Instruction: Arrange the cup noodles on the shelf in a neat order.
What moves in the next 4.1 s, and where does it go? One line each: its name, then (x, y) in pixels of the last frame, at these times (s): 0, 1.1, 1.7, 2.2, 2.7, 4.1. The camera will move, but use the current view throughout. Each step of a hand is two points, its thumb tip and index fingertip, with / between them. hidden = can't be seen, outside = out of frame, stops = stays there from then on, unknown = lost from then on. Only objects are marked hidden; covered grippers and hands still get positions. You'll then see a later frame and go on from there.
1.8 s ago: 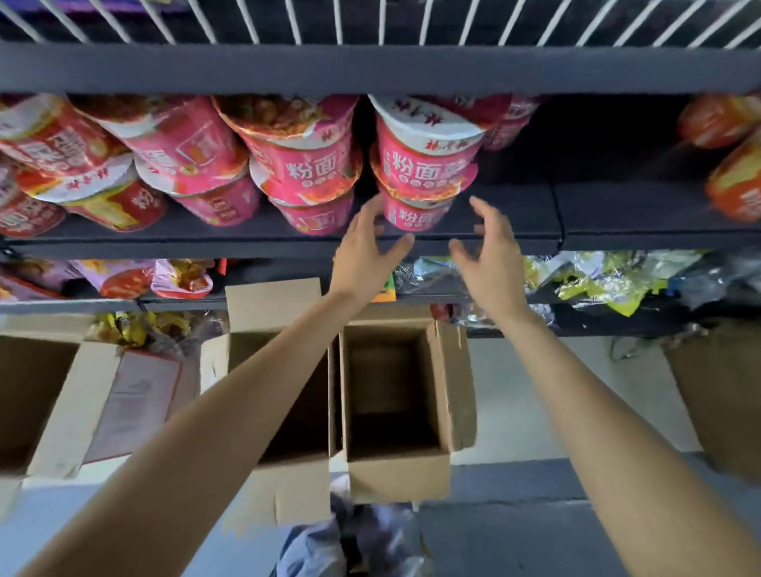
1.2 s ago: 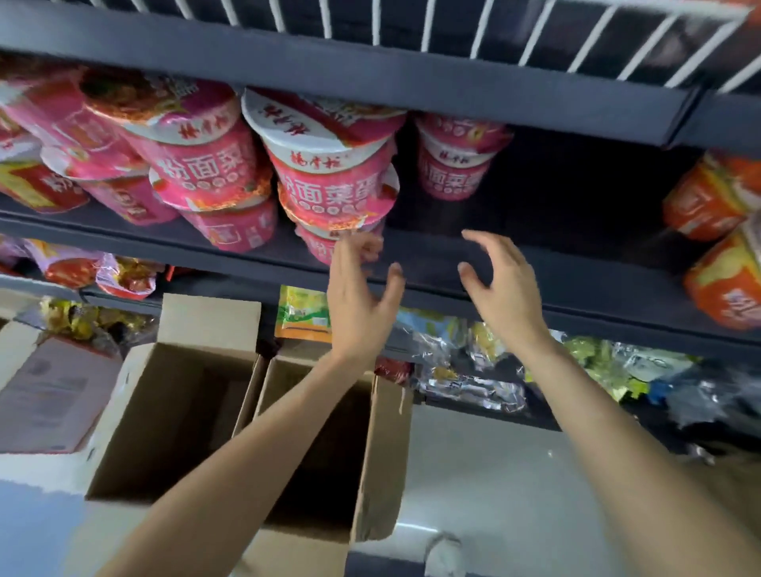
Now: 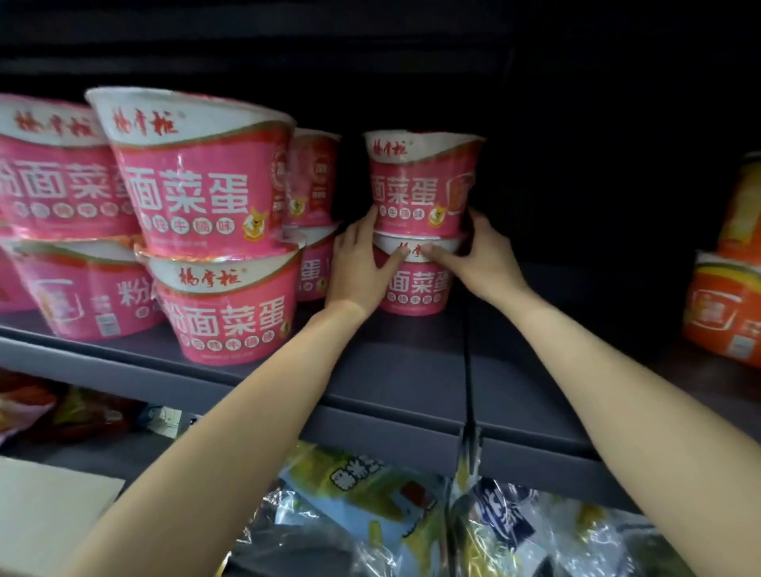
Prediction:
pink noodle cup: (416, 277) (425, 273) (425, 262) stops
pink noodle cup: (200, 176) (200, 176) (203, 175) (357, 183) (385, 185) (402, 189)
pink noodle cup: (226, 305) (226, 305) (234, 306) (370, 329) (392, 319) (424, 320)
left hand: (404, 245)/(374, 202) (412, 273)/(363, 203) (193, 262)/(127, 213) (338, 299)/(284, 223) (394, 313)/(302, 210) (225, 267)/(229, 241)
right hand: (418, 248)/(451, 210) (406, 226)/(477, 160) (202, 270)/(280, 179) (370, 300)/(443, 192) (376, 210)/(508, 120) (253, 258)/(234, 240)

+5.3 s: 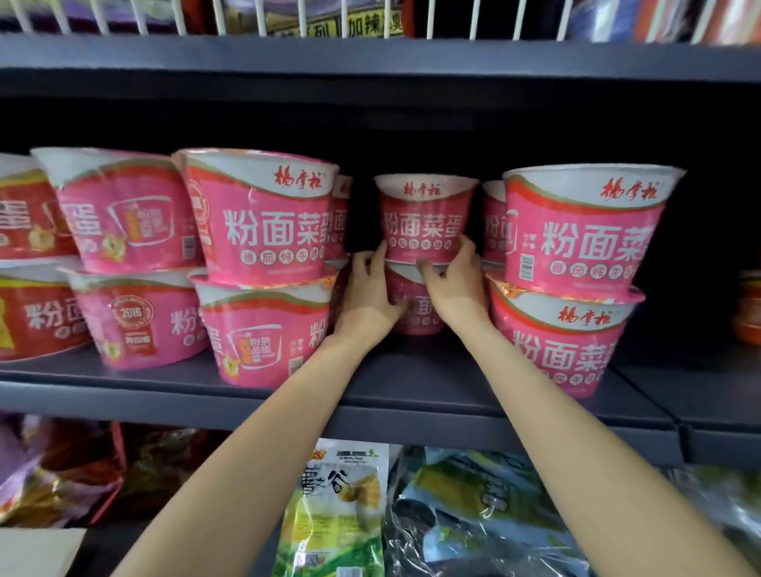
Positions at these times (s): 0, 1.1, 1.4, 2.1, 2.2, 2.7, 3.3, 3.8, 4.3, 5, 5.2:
pink noodle cup: (262, 218) (262, 218) (262, 218) (262, 218) (262, 218) (262, 218) (267, 213) (410, 220) (423, 221) (430, 223) (431, 222)
pink noodle cup: (264, 331) (264, 331) (264, 331) (264, 331) (264, 331) (264, 331) (269, 329) (404, 340) (417, 333) (422, 338) (425, 333)
left hand: (407, 297)/(382, 238) (409, 293)/(386, 236) (429, 278)/(382, 232) (410, 246)/(387, 215) (413, 251)/(404, 225) (401, 262)/(391, 228) (268, 310)/(187, 267) (414, 321)/(339, 261) (402, 309)/(348, 244) (386, 255)/(350, 229) (387, 208)/(399, 213)
right hand: (418, 260)/(456, 234) (427, 257)/(455, 232) (415, 300)/(426, 254) (421, 262)/(446, 219) (419, 266)/(446, 219) (409, 270)/(448, 222) (283, 319)/(328, 250) (418, 328)/(465, 260) (435, 333)/(490, 270) (433, 316)/(471, 274) (427, 282)/(477, 214)

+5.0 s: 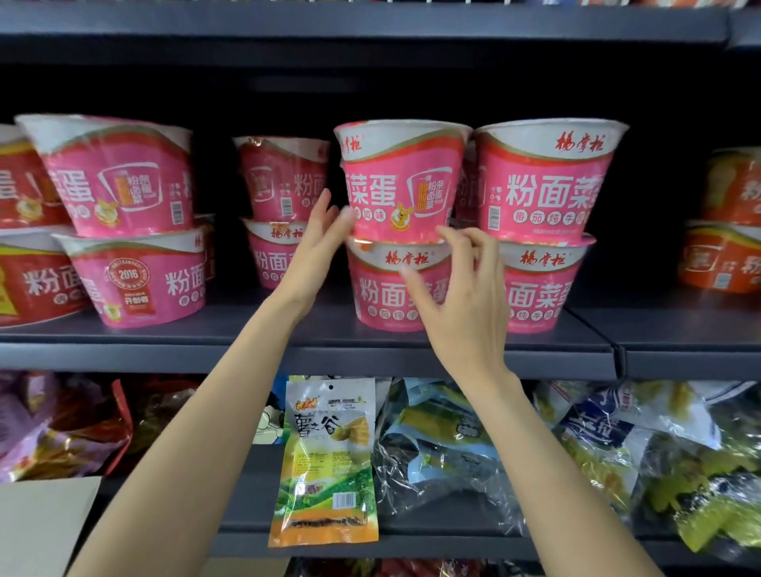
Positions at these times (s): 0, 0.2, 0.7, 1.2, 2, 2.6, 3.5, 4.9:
left hand: (361, 209)/(329, 190) (361, 166)/(373, 172) (398, 224)/(351, 176) (264, 245)/(259, 218) (283, 239)/(265, 209) (272, 184)/(258, 163) (297, 200)/(247, 158) (222, 237)/(234, 214)
right hand: (406, 263)/(438, 225) (399, 232)/(441, 169) (418, 192)/(471, 138) (315, 263)/(295, 236) (301, 240)/(304, 217) (288, 224)/(321, 179) (293, 219)/(320, 168) (276, 279)/(266, 221)

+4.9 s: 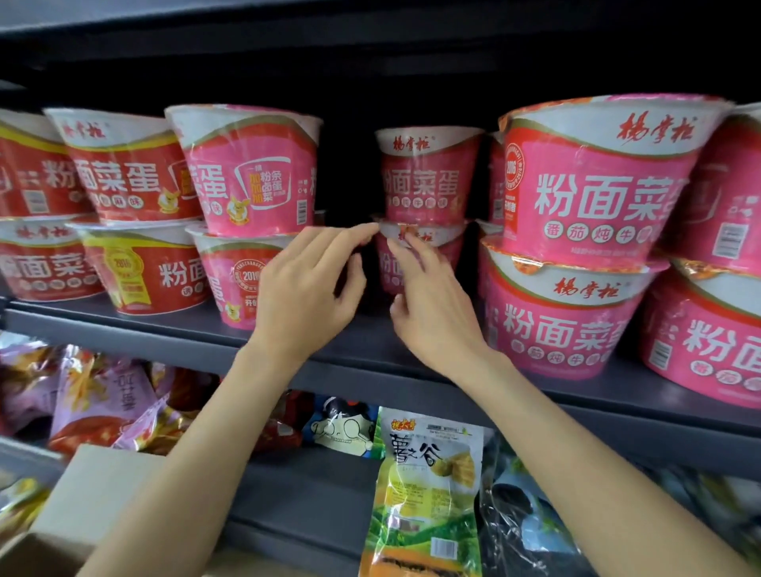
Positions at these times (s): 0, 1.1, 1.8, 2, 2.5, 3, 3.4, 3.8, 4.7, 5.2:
pink noodle cup: (249, 170) (397, 175) (412, 176) (411, 177) (410, 178) (407, 176) (405, 171) (402, 186) stops
pink noodle cup: (238, 277) (382, 302) (391, 301) stops
left hand: (350, 246)/(366, 220) (393, 280)/(325, 218) (349, 231)/(331, 207) (369, 243)/(346, 219) (358, 219)/(317, 170) (381, 206)/(336, 164) (374, 232)/(348, 213) (390, 265)/(343, 230) (74, 292)/(87, 283) (110, 228)/(83, 220)
right hand: (396, 295)/(392, 227) (416, 286)/(439, 218) (414, 294)/(434, 235) (420, 297)/(431, 243) (451, 246)/(469, 183) (404, 263)/(429, 178) (411, 274)/(429, 216) (431, 292)/(424, 238) (221, 279)/(227, 255) (168, 254)/(195, 217)

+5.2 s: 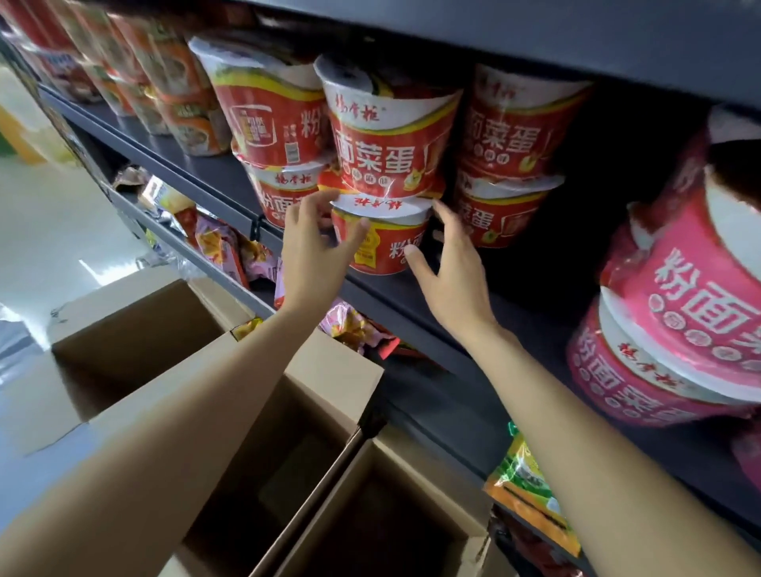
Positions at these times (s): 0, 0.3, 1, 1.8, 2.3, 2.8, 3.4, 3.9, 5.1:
red noodle cup: (517, 123) (517, 123) (533, 126) (577, 130) (573, 142) (575, 140) (570, 153) (554, 155) hidden
red noodle cup: (499, 209) (499, 209) (510, 216) (521, 221) (519, 225) (519, 230) (526, 228) (526, 228) hidden
red noodle cup: (386, 133) (386, 133) (386, 133) (386, 133) (386, 133) (386, 133) (386, 133) (380, 134) (549, 183)
red noodle cup: (382, 233) (382, 233) (382, 233) (382, 233) (382, 233) (382, 233) (382, 233) (372, 230) (487, 294)
left hand: (366, 214)/(339, 191) (377, 206)/(379, 197) (505, 239)/(482, 169) (516, 215)/(504, 157) (519, 206)/(498, 145) (544, 153)/(525, 118) (521, 200)/(530, 164) (360, 202)/(319, 156) (493, 296)/(502, 185)
right hand: (409, 243)/(434, 195) (418, 227)/(431, 196) (544, 205)/(544, 193) (544, 206)/(572, 192) (542, 208)/(608, 170) (540, 214)/(601, 174) (536, 215)/(584, 163) (401, 241)/(448, 191) (517, 298)/(577, 265)

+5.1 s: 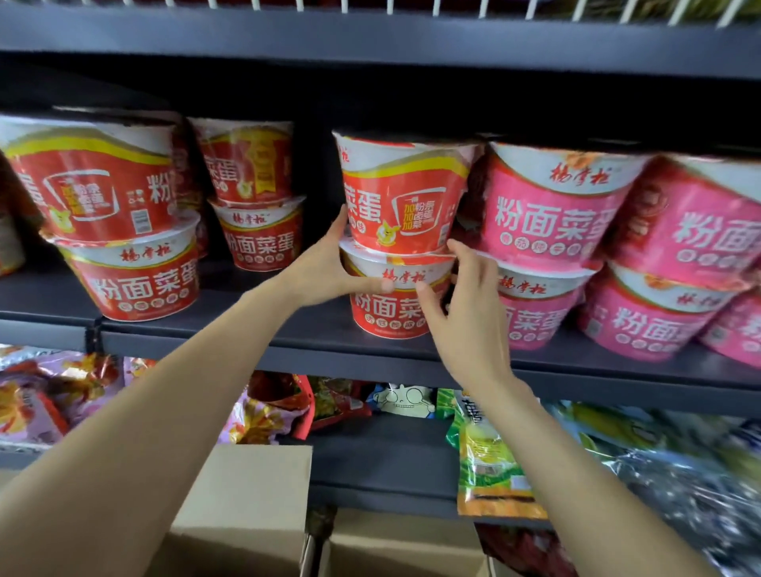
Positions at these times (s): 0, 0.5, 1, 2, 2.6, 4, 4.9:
red noodle cup: (245, 159) (245, 159) (245, 159) (245, 159) (245, 159) (246, 161) (292, 161)
red noodle cup: (260, 233) (260, 233) (260, 233) (260, 233) (260, 233) (258, 241) (291, 240)
left hand: (403, 286)/(367, 207) (383, 277)/(329, 210) (359, 198)/(361, 161) (386, 237)/(340, 186) (396, 245)/(348, 191) (194, 265)/(201, 231) (267, 266)/(274, 210)
right hand: (423, 278)/(452, 236) (434, 291)/(443, 247) (396, 237)/(454, 171) (408, 254)/(462, 188) (412, 252)/(465, 187) (260, 211)/(265, 199) (299, 244)/(306, 217)

